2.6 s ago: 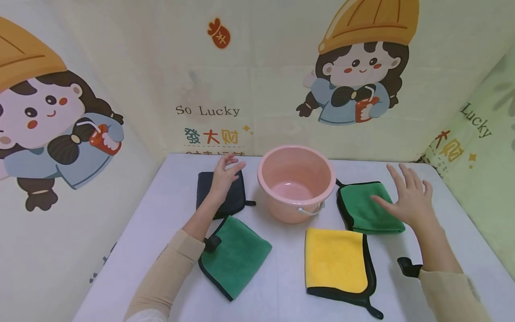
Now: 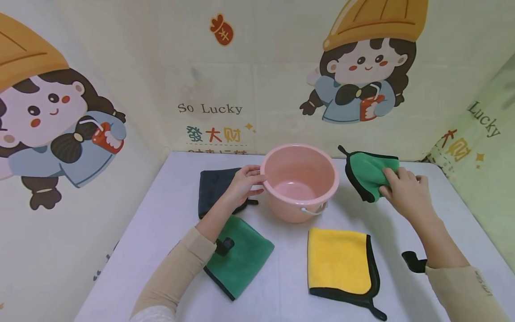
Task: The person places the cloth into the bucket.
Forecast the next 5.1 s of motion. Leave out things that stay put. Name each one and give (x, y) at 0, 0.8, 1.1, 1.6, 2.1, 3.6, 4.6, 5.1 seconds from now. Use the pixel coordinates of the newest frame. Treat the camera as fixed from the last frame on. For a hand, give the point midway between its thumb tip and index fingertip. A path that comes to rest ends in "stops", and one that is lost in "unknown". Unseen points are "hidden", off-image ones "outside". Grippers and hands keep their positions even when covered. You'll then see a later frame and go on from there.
green cloth with black trim: (373, 175) (328, 163) (315, 164) (294, 173) (287, 174) (293, 185) (299, 185) (299, 185)
right hand: (387, 181) (343, 163) (326, 161) (301, 170) (290, 172) (291, 177) (355, 230) (342, 261)

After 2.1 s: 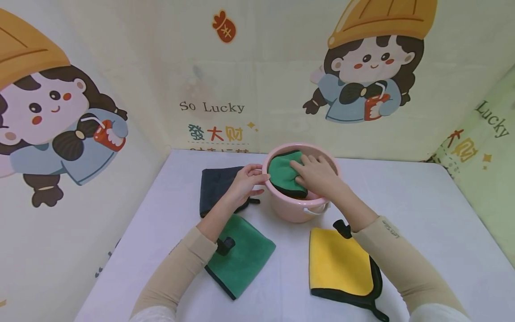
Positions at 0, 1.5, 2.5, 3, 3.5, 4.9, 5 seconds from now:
green cloth with black trim: (290, 174) (296, 185) (302, 186) stops
right hand: (293, 171) (294, 176) (359, 231) (345, 263) (340, 271) (345, 268) (344, 268)

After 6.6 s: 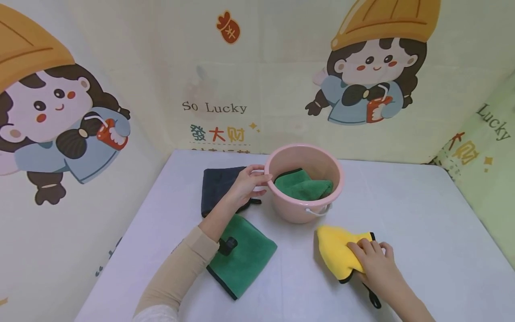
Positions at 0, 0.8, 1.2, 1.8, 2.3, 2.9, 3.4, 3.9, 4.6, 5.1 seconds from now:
yellow cloth with black trim: (346, 253) (368, 187) (343, 167) (306, 164) (296, 172) (295, 178) (296, 179) (301, 180) stops
right hand: (353, 264) (381, 196) (353, 174) (306, 170) (293, 178) (293, 189) (293, 193) (333, 146) (347, 168) (343, 170)

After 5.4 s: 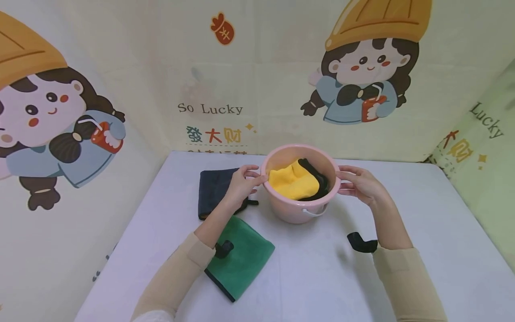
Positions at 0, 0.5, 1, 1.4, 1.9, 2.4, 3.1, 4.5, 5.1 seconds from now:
green cloth with black trim: (238, 256) (238, 256) (238, 256) (238, 256) (238, 255) (238, 254) (237, 247) (218, 176) (258, 154)
left hand: (263, 172) (255, 216) (246, 266) (244, 277) (243, 274) (244, 272) (244, 263) (230, 182) (269, 157)

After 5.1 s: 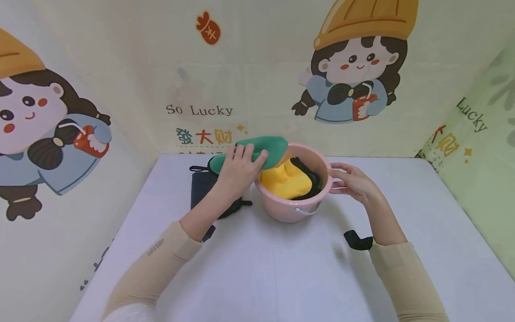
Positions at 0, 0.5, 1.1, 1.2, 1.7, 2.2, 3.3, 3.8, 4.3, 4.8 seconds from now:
green cloth with black trim: (249, 156) (271, 160) (290, 170) (291, 170) (293, 175) (292, 178) stops
left hand: (260, 159) (287, 166) (307, 180) (308, 181) (311, 188) (308, 195) (254, 152) (222, 179) (219, 205) (220, 203)

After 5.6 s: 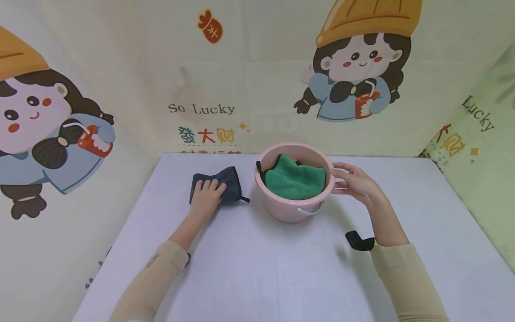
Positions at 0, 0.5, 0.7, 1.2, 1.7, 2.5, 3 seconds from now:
dark gray cloth: (216, 186) (217, 162) (221, 153) (248, 148) (271, 153) (296, 167) (295, 171)
left hand: (221, 193) (220, 165) (224, 156) (253, 150) (278, 160) (306, 184) (304, 187)

